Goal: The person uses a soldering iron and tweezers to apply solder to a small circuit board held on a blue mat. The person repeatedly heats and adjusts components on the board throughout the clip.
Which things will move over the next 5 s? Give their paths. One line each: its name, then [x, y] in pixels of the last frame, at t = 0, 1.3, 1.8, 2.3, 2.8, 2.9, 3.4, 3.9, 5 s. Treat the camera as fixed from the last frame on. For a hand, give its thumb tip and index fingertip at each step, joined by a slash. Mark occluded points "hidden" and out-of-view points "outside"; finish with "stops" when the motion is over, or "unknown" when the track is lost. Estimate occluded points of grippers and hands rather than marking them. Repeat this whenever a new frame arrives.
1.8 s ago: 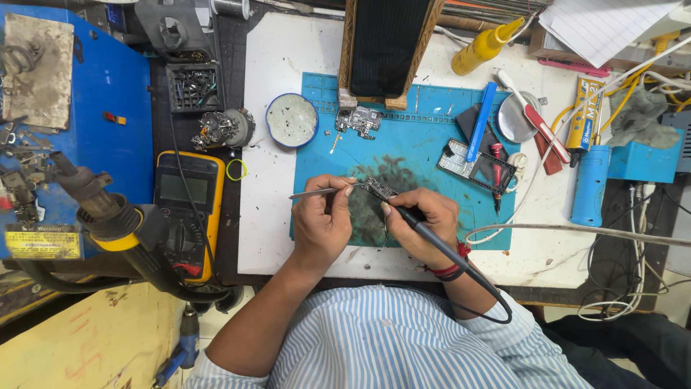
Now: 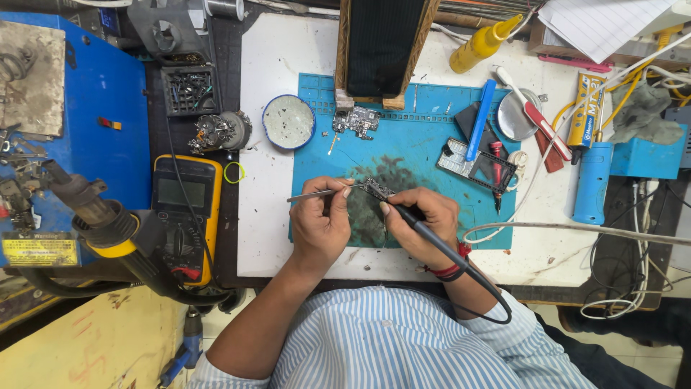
black soldering iron: [425, 231] [424, 232] [424, 232] [424, 231] [424, 230] [425, 231] [401, 230] [431, 228] [432, 235]
narrow small circuit board: [380, 190] [380, 190] [380, 190] [380, 190] [380, 190] [380, 190] [376, 183] [385, 174] [385, 174]
right hand: [387, 206]/[393, 200] [387, 206]/[392, 198] [386, 207]/[392, 200] [387, 203]/[394, 198] [388, 204]/[393, 199] [389, 203]/[395, 198] [388, 198]/[382, 178] [409, 196]/[419, 175] [397, 211]/[405, 211]

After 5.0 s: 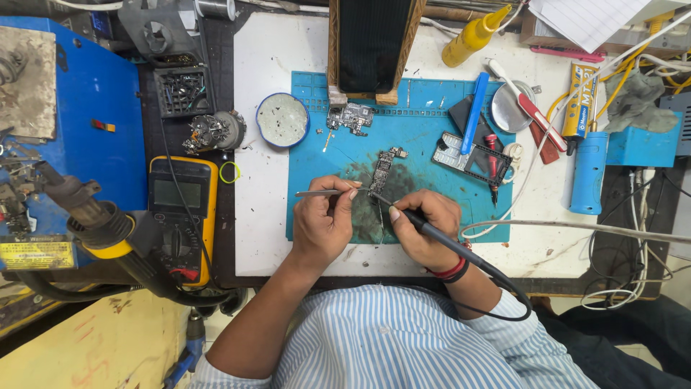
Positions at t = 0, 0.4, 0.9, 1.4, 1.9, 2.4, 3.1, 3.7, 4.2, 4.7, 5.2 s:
black soldering iron: [430, 230] [430, 228] [429, 228] [429, 226] [428, 226] [428, 225] [428, 225] [428, 226] [428, 226] [428, 225] [399, 215]
right hand: [395, 208]/[402, 207] [394, 207]/[401, 206] [392, 206]/[400, 205] [394, 204]/[400, 202] [393, 204]/[400, 202] [394, 203]/[400, 200] [394, 202]/[401, 199] [394, 203]/[400, 200] [394, 203]/[400, 199] [395, 203]/[400, 199] [397, 196]/[381, 165]

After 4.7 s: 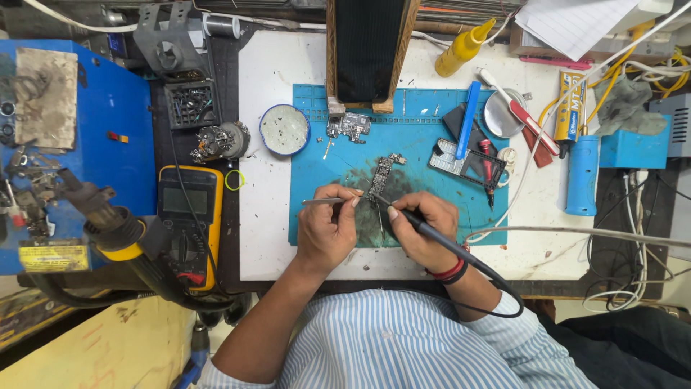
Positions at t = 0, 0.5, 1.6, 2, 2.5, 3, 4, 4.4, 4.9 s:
black soldering iron: [428, 230] [399, 220] [428, 232] [429, 234] [428, 233] stops
narrow small circuit board: [381, 176] [377, 177] [378, 197] stops
right hand: [395, 209]/[400, 205] [397, 202]/[380, 172] [394, 209]/[403, 207] [395, 210]/[403, 208] [394, 207]/[402, 206] [393, 207]/[401, 205] stops

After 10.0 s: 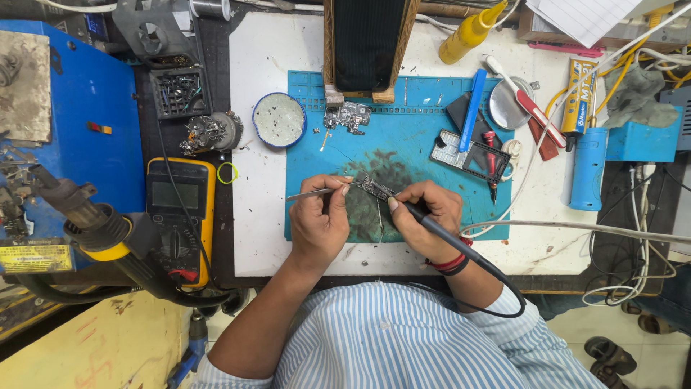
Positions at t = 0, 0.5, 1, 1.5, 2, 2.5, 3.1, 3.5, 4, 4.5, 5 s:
black soldering iron: [429, 223] [438, 223] [402, 240] [426, 224] stops
metal tweezers: [318, 191] [318, 189] [324, 186] [322, 187] [323, 186] [323, 217] [323, 188] stops
narrow small circuit board: [376, 188] [376, 188] [367, 193] stops
left hand: [346, 187]/[335, 182] [345, 185]/[335, 180] [347, 183]/[337, 177] [348, 183]/[338, 179] [348, 184]/[339, 179] [351, 198]/[346, 199] [349, 185]/[342, 182] stops
right hand: [394, 201]/[402, 200] [402, 188]/[402, 175] [378, 214]/[378, 198] [401, 200]/[409, 184] [392, 205]/[401, 203] [396, 195]/[407, 191] [395, 203]/[405, 202] stops

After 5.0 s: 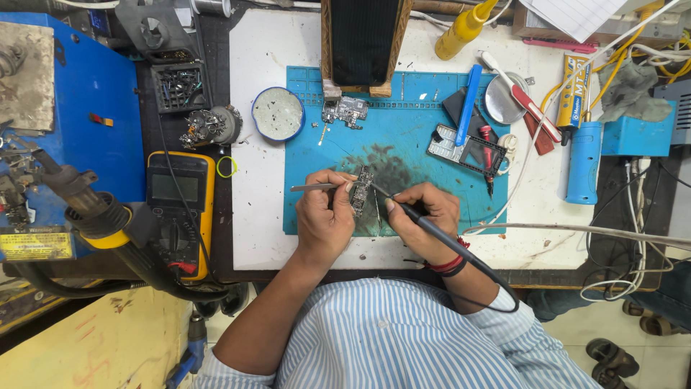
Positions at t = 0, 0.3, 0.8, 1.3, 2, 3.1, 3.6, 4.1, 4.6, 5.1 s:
black soldering iron: [425, 224] [425, 224] [425, 225] [427, 224] [391, 227] [424, 226] stops
metal tweezers: [322, 186] [321, 186] [321, 187] [321, 187] [299, 187] [319, 187] stops
left hand: [348, 184]/[339, 179] [347, 183]/[338, 179] [348, 184]/[339, 180] [348, 184]/[338, 180] [322, 181]/[308, 176] [346, 184]/[336, 180] stops
right hand: [392, 200]/[400, 199] [390, 201]/[399, 201] [390, 202]/[399, 200] [395, 200]/[402, 198] [373, 195]/[365, 175] [388, 203]/[398, 203] stops

